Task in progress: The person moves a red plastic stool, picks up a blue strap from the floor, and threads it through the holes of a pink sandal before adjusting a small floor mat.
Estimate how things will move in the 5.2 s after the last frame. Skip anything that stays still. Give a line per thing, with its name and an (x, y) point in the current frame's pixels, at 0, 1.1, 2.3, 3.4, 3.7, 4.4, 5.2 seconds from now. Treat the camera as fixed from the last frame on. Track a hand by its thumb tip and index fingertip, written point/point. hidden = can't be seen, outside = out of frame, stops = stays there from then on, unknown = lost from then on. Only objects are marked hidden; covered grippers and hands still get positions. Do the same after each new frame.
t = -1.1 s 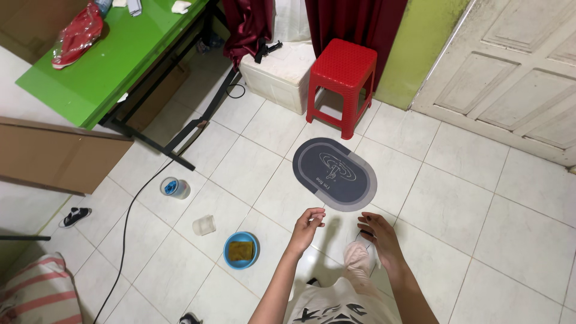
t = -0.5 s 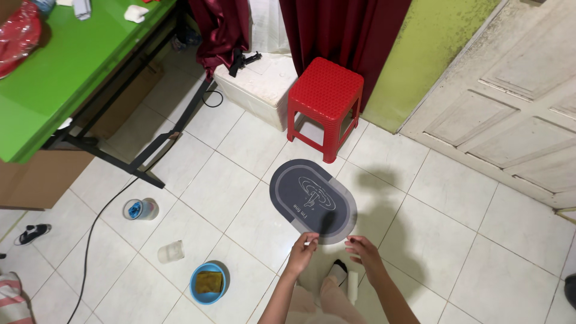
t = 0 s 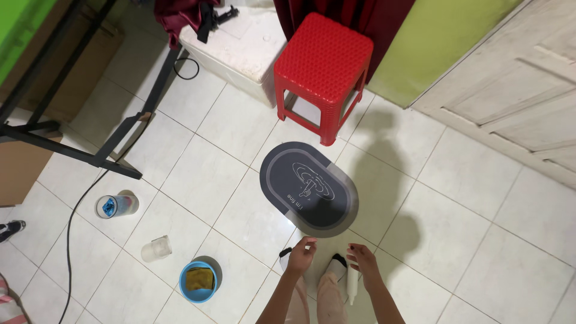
gray oval floor mat: (309, 189) (309, 189) (292, 207) (308, 198) (317, 203) (339, 200) (407, 161)
left hand: (315, 245)/(315, 240) (311, 260)/(309, 255) (318, 264)/(313, 254) (304, 219)/(305, 215) (309, 212)/(310, 208) (325, 198)/(324, 195) (394, 158)/(391, 156)
right hand: (353, 248)/(350, 245) (336, 256)/(342, 252) (328, 248)/(331, 249) (327, 212)/(326, 209) (335, 202)/(333, 202) (358, 192)/(355, 189) (428, 150)/(425, 148)

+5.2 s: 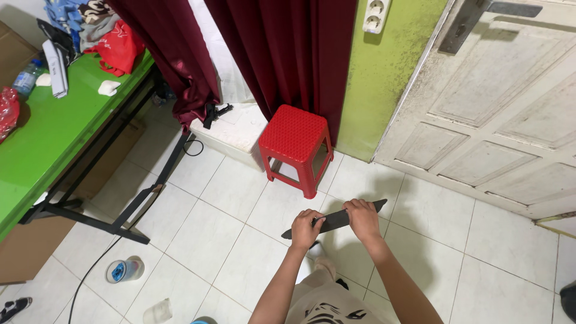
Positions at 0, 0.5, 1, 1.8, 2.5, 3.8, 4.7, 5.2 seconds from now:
gray oval floor mat: (335, 221) (343, 195) (354, 183) (381, 202) (401, 215) (408, 227) (388, 235) (379, 235)
left hand: (323, 219)/(321, 218) (331, 184)/(328, 183) (346, 179)/(344, 177) (381, 202)/(378, 201) (405, 223)/(402, 221) (419, 243)/(416, 241) (420, 262)/(417, 260) (422, 265)/(420, 262)
right hand: (347, 211)/(345, 210) (356, 180)/(352, 177) (369, 173)/(366, 172) (395, 186)/(392, 185) (417, 204)/(414, 204) (428, 223)/(425, 223) (427, 245)/(424, 245) (428, 248)/(425, 248)

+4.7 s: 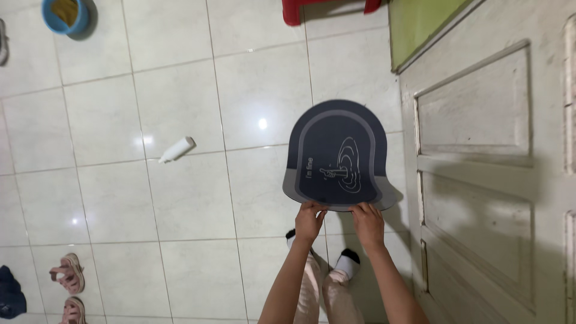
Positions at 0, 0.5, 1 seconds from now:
gray oval floor mat: (338, 160) (332, 151) (328, 152)
right hand: (353, 213)/(351, 210) (351, 217)/(349, 213) (352, 225)/(350, 222)

